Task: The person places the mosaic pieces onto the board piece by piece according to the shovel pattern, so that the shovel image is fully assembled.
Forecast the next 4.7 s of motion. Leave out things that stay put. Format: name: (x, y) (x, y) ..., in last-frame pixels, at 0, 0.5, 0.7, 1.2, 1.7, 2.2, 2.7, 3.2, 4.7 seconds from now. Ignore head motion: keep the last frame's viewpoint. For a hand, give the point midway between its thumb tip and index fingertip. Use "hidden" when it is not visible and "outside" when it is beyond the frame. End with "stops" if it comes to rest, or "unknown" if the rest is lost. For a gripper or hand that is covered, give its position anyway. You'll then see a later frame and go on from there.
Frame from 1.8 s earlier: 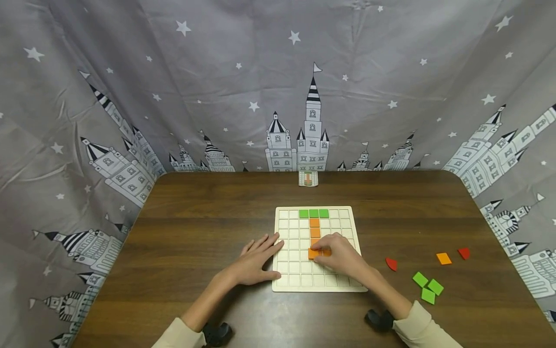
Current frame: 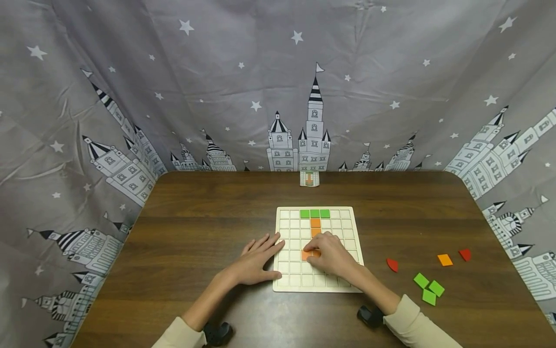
orange square tile: (445, 260) (445, 260) (445, 260) (445, 260) (445, 260) (445, 260) (445, 259) (423, 250) (322, 267)
right hand: (295, 254) (297, 254) (301, 251) (340, 239) (402, 237) (436, 255) (432, 256) (410, 249) (311, 267)

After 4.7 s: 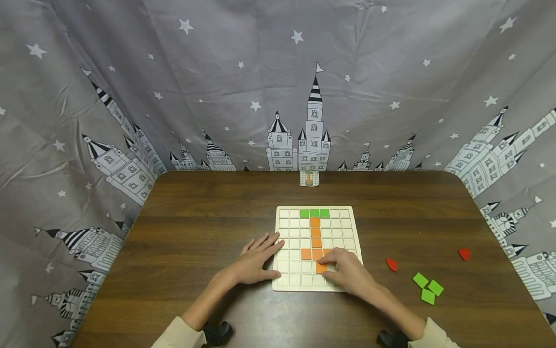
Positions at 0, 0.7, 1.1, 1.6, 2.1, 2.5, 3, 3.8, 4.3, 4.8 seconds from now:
green square tile: (420, 280) (420, 280) (420, 280) (420, 280) (421, 280) (421, 280) (421, 279) (416, 273) (382, 260) (342, 264)
right hand: (310, 267) (308, 266) (309, 264) (313, 265) (357, 257) (393, 265) (407, 275) (404, 272) (370, 259) (330, 263)

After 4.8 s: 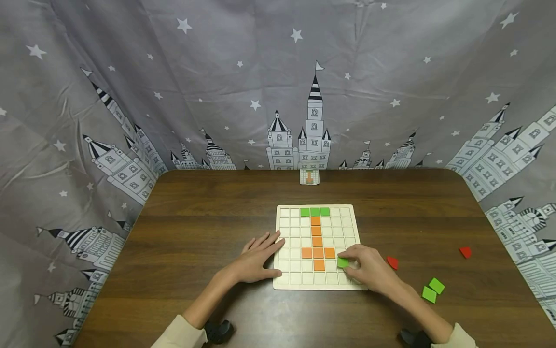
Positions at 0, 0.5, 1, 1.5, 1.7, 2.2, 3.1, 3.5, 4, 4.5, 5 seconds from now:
green square tile: (343, 262) (334, 264) stops
right hand: (331, 261) (323, 263) (320, 262) (320, 264) (320, 265) (319, 265) (378, 256) (413, 267) (425, 277) (424, 281) (423, 284)

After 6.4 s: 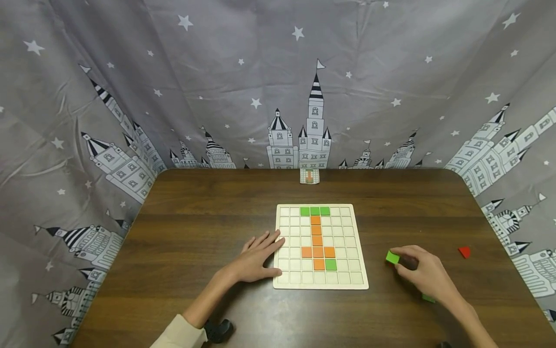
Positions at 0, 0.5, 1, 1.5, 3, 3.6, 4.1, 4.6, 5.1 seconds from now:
green square tile: (393, 257) (345, 256) (319, 261) (313, 262) (307, 265) stops
right hand: (381, 258) (335, 256) (311, 260) (304, 262) (298, 264) (315, 263) (371, 266) (415, 291) (420, 292)

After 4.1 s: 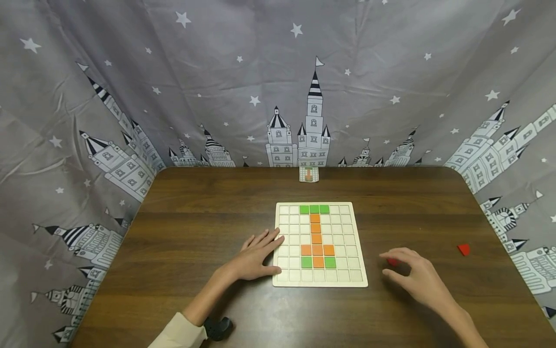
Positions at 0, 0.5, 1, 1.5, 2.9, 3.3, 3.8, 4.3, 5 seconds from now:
green square tile: (427, 291) (427, 291) (426, 290) (420, 285) (327, 274) (323, 275) stops
right hand: (369, 264) (412, 288) (417, 289) (410, 288) (317, 272) (314, 274) (312, 275) (308, 275) (323, 270)

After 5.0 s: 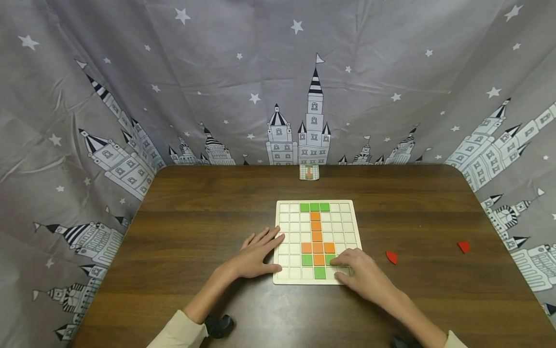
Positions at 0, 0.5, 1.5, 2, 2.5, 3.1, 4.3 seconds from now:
red quarter-circle tile: (392, 257) (392, 257) (388, 257) (357, 255) (318, 266) (310, 273) (307, 272)
right hand: (323, 268) (379, 255) (376, 258) (345, 256) (307, 267) (298, 274) (294, 271)

